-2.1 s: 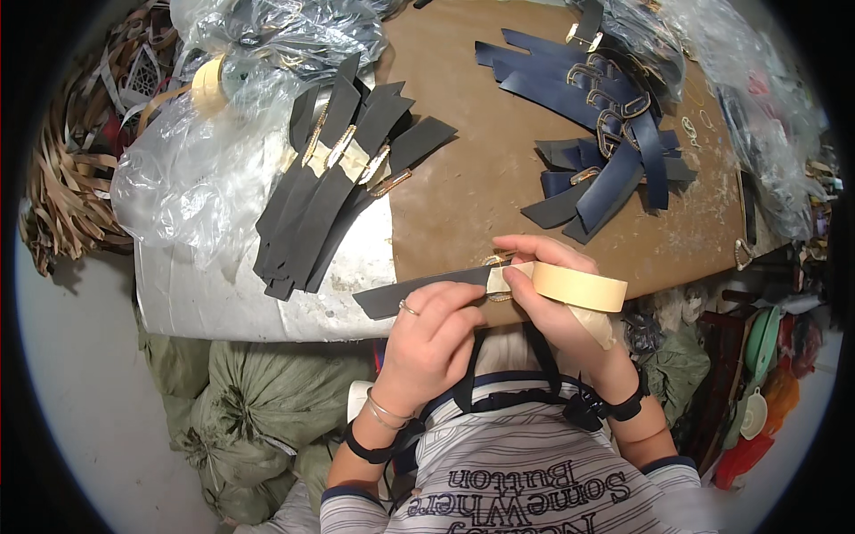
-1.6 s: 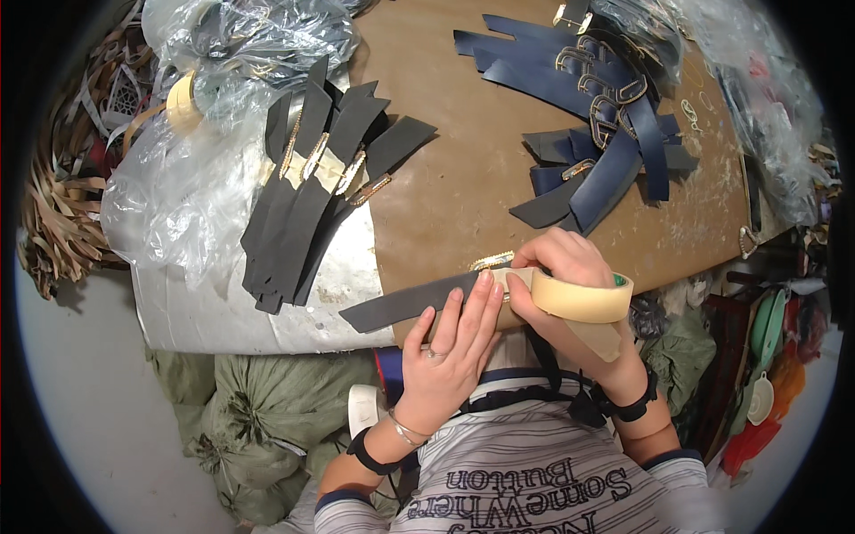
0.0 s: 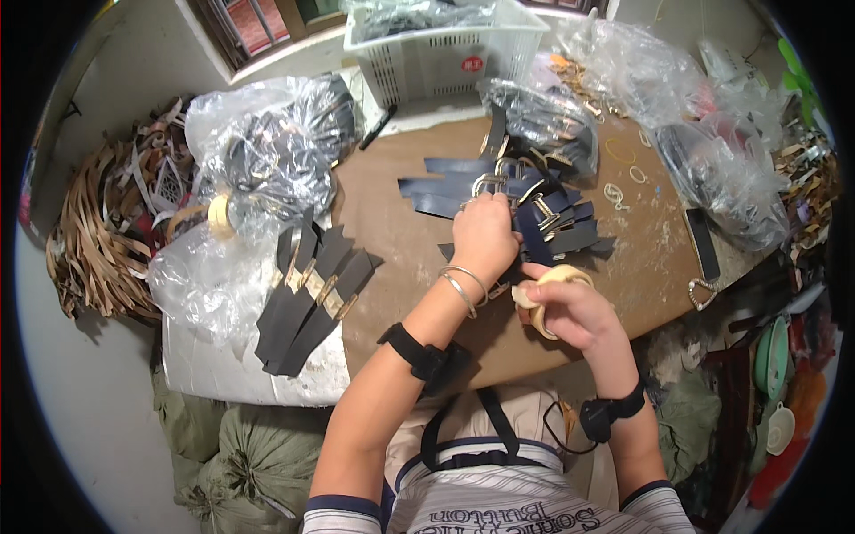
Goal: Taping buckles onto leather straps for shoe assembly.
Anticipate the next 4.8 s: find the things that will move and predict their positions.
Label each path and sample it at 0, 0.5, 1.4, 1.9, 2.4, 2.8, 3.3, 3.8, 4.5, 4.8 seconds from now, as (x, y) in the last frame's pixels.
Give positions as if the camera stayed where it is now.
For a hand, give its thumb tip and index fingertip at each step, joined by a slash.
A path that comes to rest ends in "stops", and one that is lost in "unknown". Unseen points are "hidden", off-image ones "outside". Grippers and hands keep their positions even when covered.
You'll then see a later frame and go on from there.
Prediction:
masking tape roll: (561, 291) (604, 292) (556, 344) (565, 345) (578, 318) (572, 321) (558, 344) (554, 357) (665, 401) (673, 425)
leather strap with buckle: (514, 220) (487, 230) (478, 360) (488, 357) (513, 325) (499, 337) (480, 355) (484, 358) (488, 354) (419, 323)
left hand: (514, 235)/(504, 216) (456, 247)/(469, 228) (492, 385)/(500, 356) (497, 375)/(503, 349) (547, 454)/(551, 443) (480, 412)/(477, 395) (503, 410)/(510, 393) (507, 379)/(503, 339) (495, 362)/(503, 332) (354, 348)/(352, 324)
right hand: (531, 293)/(521, 268) (567, 295)/(555, 269) (508, 348)/(506, 334) (521, 343)/(526, 335) (533, 315)/(542, 313) (525, 325)/(530, 321) (516, 338)/(522, 333) (512, 343)/(521, 340) (633, 382)/(647, 358) (635, 435)/(639, 434)

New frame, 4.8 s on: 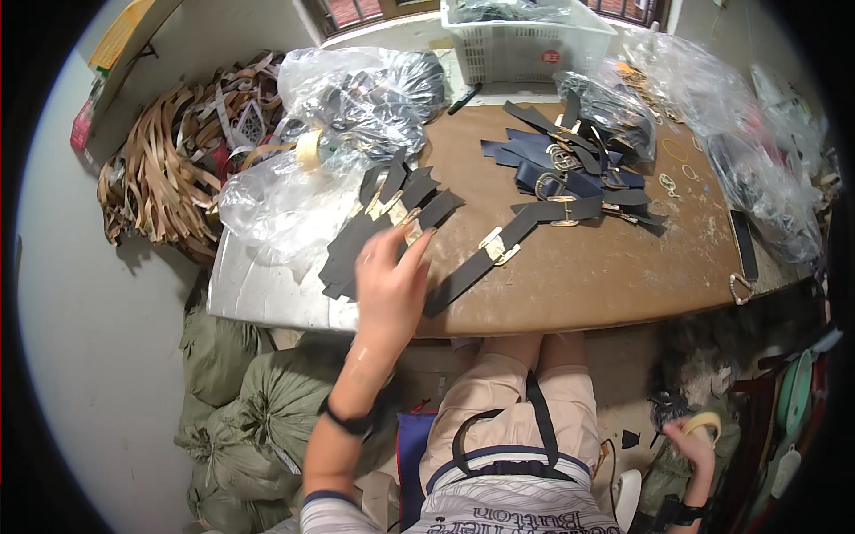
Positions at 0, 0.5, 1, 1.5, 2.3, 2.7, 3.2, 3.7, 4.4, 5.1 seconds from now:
masking tape roll: (701, 427) (690, 421) (679, 415) (682, 333) (682, 294) (709, 314) (669, 334) (631, 288) (613, 294) (625, 268)
leather strap with buckle: (486, 256) (486, 256) (486, 256) (490, 254) (432, 246) stops
leather strap with buckle: (558, 211) (558, 211) (558, 211) (558, 211) (575, 209) (584, 253) (577, 282) (552, 285) (538, 289) (542, 293)
left hand: (423, 274)/(428, 247) (413, 361)/(409, 356) (404, 374)/(391, 373) (490, 305)/(484, 263) (566, 220)/(568, 196) (588, 261)/(578, 257) (570, 282)/(571, 269) (539, 284)/(539, 274) (534, 333)/(549, 315) (556, 339)/(563, 302)
right hand: (665, 432)/(668, 434) (643, 473)/(658, 487) (644, 419)/(646, 426) (643, 333)/(644, 302) (653, 294)/(658, 284) (681, 320)/(682, 310) (627, 339)/(623, 319) (591, 293)/(585, 277) (566, 287)/(563, 270) (583, 284)/(587, 275)

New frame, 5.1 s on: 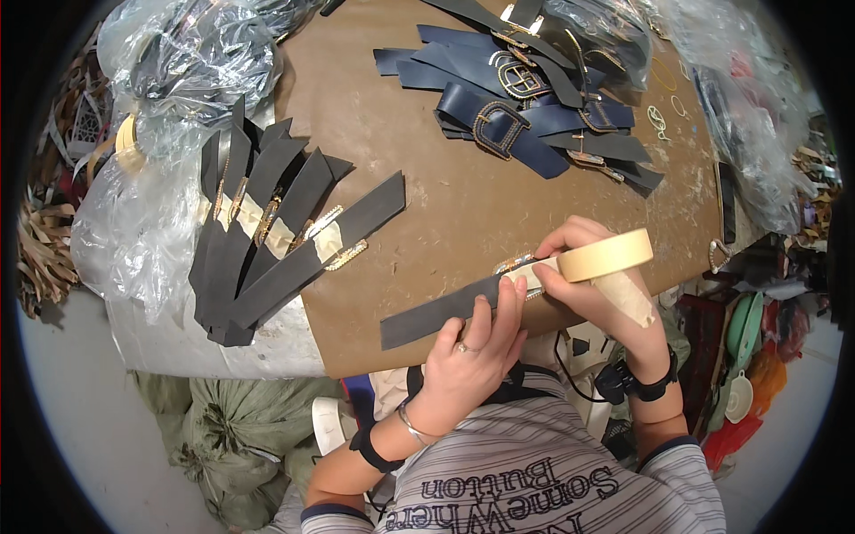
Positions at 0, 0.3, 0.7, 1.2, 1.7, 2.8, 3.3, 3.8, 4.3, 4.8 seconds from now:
masking tape roll: (605, 256) (601, 290) (614, 339) (658, 299) (684, 328) (610, 255) (614, 305) (687, 287) (675, 293) (629, 284)
leather strap with buckle: (488, 292) (490, 293) (493, 289) (307, 237) (307, 237) (307, 237) (307, 237) hidden hidden hidden
leather strap with buckle: (500, 128) (500, 128) (500, 128) (500, 128) (524, 245) (506, 288) (510, 288) (340, 242) (290, 219) (290, 219)
leather strap with buckle: hidden hidden hidden hidden (554, 119) (554, 119) (554, 119) (554, 119) (566, 118) (518, 290)
left hand: (506, 328)/(515, 287) (514, 299)/(515, 267) (515, 269)/(504, 267) (364, 217)/(339, 175) (514, 276)/(521, 261) (516, 323)/(533, 278) (532, 259)/(520, 265) (382, 242)/(350, 221) (551, 137)/(544, 125) (498, 336)/(515, 308)
right hand: (543, 272)/(549, 259) (544, 276)/(552, 263) (553, 303)/(563, 297) (634, 286)/(625, 258) (640, 328)/(636, 293) (556, 260)/(566, 245) (557, 281)/(561, 275) (666, 280)/(662, 255) (642, 302)/(634, 244) (570, 292)/(561, 270)

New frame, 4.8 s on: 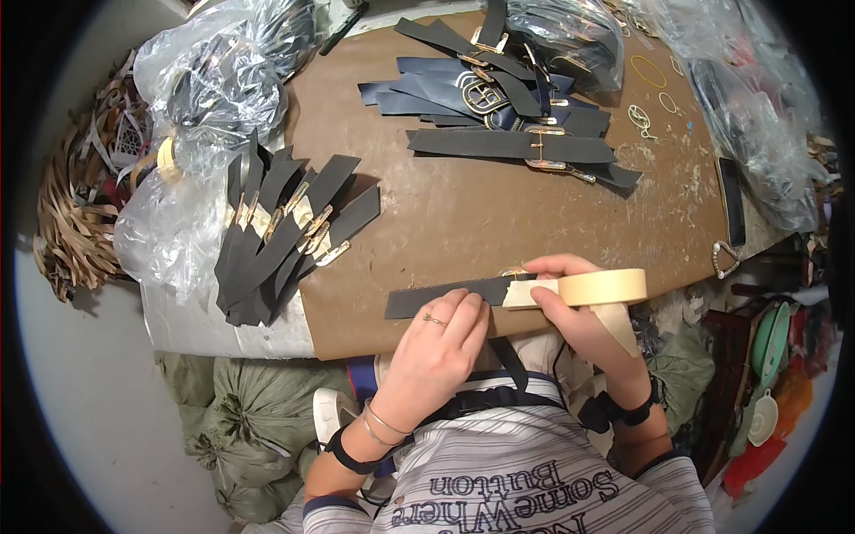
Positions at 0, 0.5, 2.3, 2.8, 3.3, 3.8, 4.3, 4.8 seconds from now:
masking tape roll: (603, 287) (614, 283) (598, 309) (626, 348) (634, 300) (641, 302) (585, 292) (592, 299)
leather strap with buckle: (492, 292) (500, 292) (495, 296) (487, 290) (388, 261) (286, 229) stops
leather strap with buckle: (514, 144) (514, 144) (514, 144) (514, 144) (514, 144) (498, 281) (489, 287) (493, 288)
left hand: (472, 335)/(485, 309) (505, 302)/(510, 283) (514, 308)/(518, 287) (520, 281)/(504, 271) (401, 189)/(384, 141) (490, 302)/(506, 265) (510, 331)/(516, 289) (520, 288)/(523, 271)
right hand: (540, 294)/(531, 273) (561, 280)/(557, 266) (544, 288)/(550, 281) (573, 322)/(580, 316) (594, 291)/(588, 263) (586, 290)/(577, 268) (530, 277)/(531, 265) (541, 280)/(547, 270)

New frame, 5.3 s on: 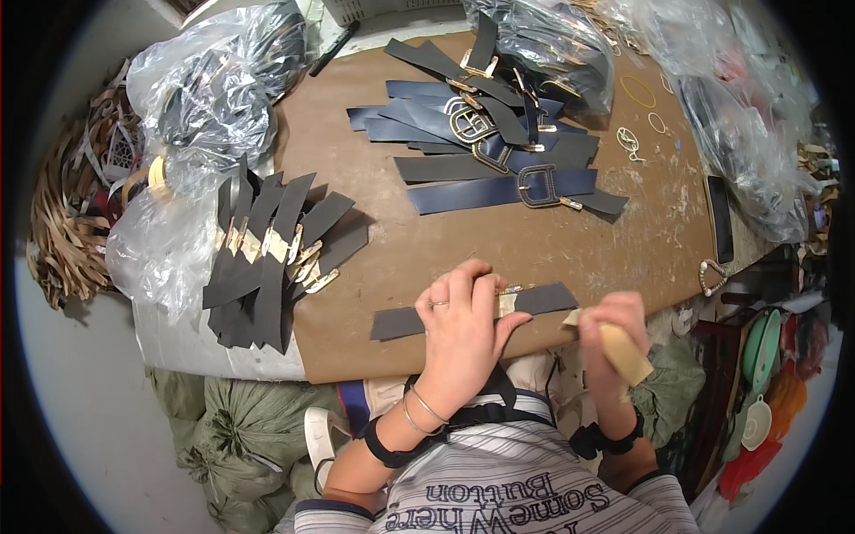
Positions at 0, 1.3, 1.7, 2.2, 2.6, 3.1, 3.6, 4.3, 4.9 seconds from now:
masking tape roll: (623, 352) (586, 309) (585, 306) (577, 325) (636, 340) (605, 337) (628, 343) (628, 355) (587, 321)
leather strap with buckle: (476, 310) (292, 276) (292, 276) (292, 276) (292, 276) hidden hidden hidden hidden
leather strap with buckle: (508, 190) (478, 316) (477, 313) (477, 316) (479, 324) hidden hidden hidden hidden
leather strap with buckle: hidden hidden hidden hidden hidden hidden hidden (495, 275) (478, 322)
left hand: (515, 303)/(499, 289) (474, 360)/(490, 334) (501, 350)/(510, 305) (508, 296)/(499, 298) (519, 320)/(499, 298) (415, 156)/(421, 125) (434, 127)/(422, 119) (500, 276)/(496, 248) (479, 366)/(492, 348)
right hand: (574, 326)/(582, 321) (521, 309)/(512, 287) (533, 299)/(539, 284) (527, 305)/(528, 299) (591, 316)/(597, 305) (564, 329)/(558, 287) (588, 337)/(580, 320) (584, 349)/(576, 330) (528, 313)/(519, 297)

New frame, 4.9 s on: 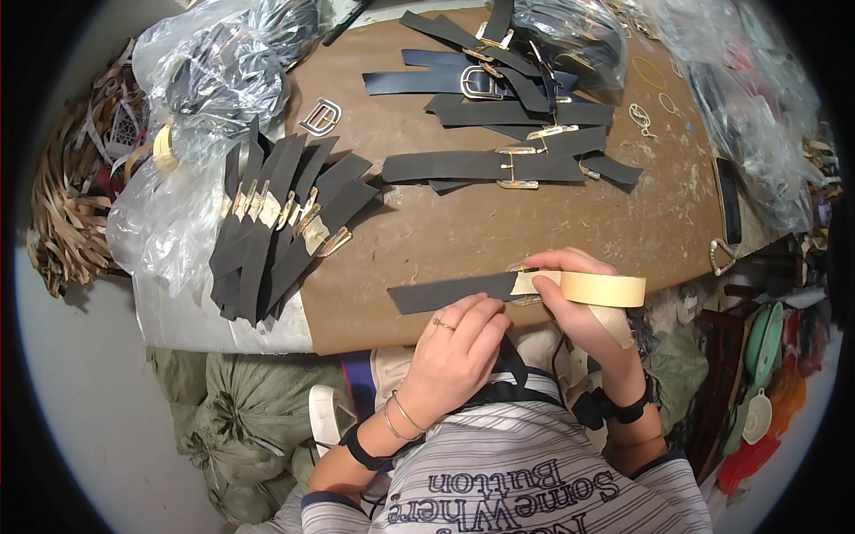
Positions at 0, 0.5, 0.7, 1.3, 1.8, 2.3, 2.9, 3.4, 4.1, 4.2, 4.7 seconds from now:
masking tape roll: (603, 288) (604, 296) (601, 300) (661, 384) (656, 459) (649, 455) (661, 319) (591, 240) (589, 243) (588, 248) (614, 303)
leather strap with buckle: (494, 286) (495, 287) (492, 286) (499, 286) (265, 227) (251, 212) stops
leather strap with buckle: (486, 167) (486, 167) (486, 167) (486, 167) (486, 167) (474, 167) (507, 256) (480, 269) stops
left hand: (493, 336)/(507, 316) (513, 327)/(528, 286) (521, 312)/(532, 285) (533, 283)/(518, 260) (280, 228)/(258, 215) (478, 190)/(488, 147) (489, 243)/(504, 223) (482, 319)/(496, 299) (511, 293)/(513, 261) (515, 268)/(511, 250) (516, 249)/(506, 251)
right hand: (543, 279)/(534, 264) (553, 282)/(559, 272) (552, 282)/(556, 274) (579, 413)/(581, 408) outside (546, 497)/(549, 495) (617, 308)/(613, 272) (529, 249)/(516, 228) (533, 249)/(543, 239) (532, 249)/(542, 240) (555, 273)/(559, 266)

